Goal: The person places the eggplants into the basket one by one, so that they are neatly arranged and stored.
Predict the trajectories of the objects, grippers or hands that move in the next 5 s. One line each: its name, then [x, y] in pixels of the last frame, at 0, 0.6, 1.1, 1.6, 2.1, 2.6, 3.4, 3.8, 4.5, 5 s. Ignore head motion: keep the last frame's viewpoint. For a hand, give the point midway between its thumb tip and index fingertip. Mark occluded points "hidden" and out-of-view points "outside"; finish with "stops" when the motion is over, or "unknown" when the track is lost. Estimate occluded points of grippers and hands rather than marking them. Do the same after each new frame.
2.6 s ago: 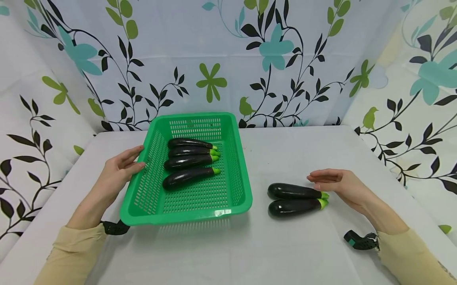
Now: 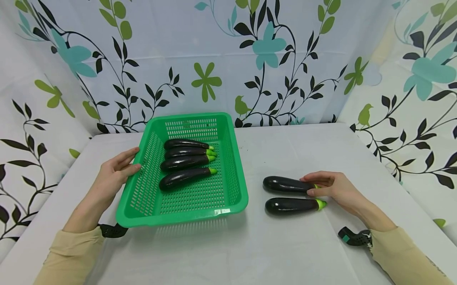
dark purple eggplant: [290, 185] [290, 184] [291, 180] [292, 170] [268, 157] [237, 150] [197, 138] [182, 140] [176, 153] [176, 167]
right hand: [302, 186] [302, 185] [303, 183] [303, 173] [282, 159] [251, 150] [210, 135] [195, 136] [185, 148] [186, 163]

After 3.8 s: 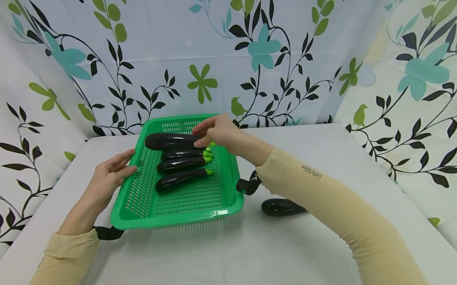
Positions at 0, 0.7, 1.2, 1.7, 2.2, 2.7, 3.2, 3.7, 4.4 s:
dark purple eggplant: [178, 142] [172, 155] [173, 169] [174, 179] [178, 190] [180, 189] stops
right hand: [191, 138] [181, 150] [182, 165] [184, 174] [187, 183] [190, 182] [191, 182] [189, 177] [186, 158]

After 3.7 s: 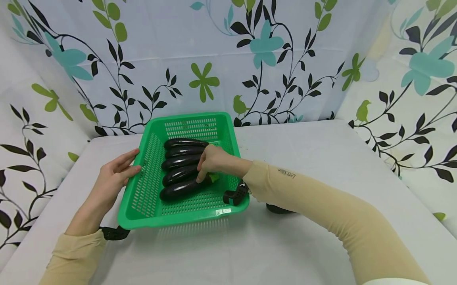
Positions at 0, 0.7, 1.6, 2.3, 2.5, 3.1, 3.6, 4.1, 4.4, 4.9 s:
right hand: [193, 176] [191, 157] [233, 156] [264, 165] [270, 167] [289, 177] [299, 187] [301, 191] [301, 193] [295, 196]

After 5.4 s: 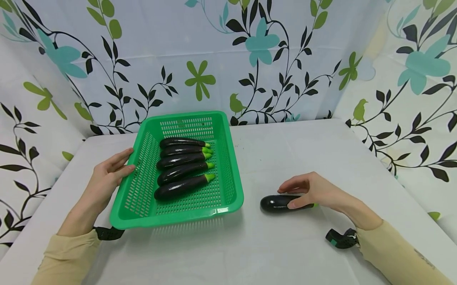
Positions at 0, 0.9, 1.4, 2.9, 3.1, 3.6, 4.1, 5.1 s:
dark purple eggplant: [287, 203] [284, 201] [273, 176] [174, 168] [176, 174] [177, 188] [175, 203] [178, 207]
right hand: [280, 197] [273, 197] [263, 172] [162, 163] [164, 171] [165, 186] [163, 201] [166, 197]

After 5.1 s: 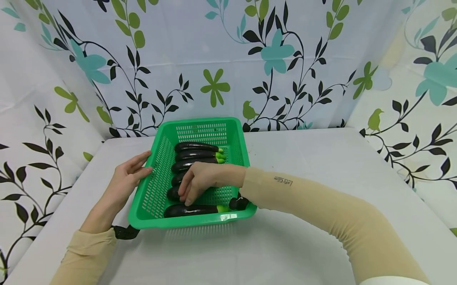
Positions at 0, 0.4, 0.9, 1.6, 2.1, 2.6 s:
right hand: [181, 199] [178, 185] [193, 172] [214, 168] [234, 163] [252, 161]

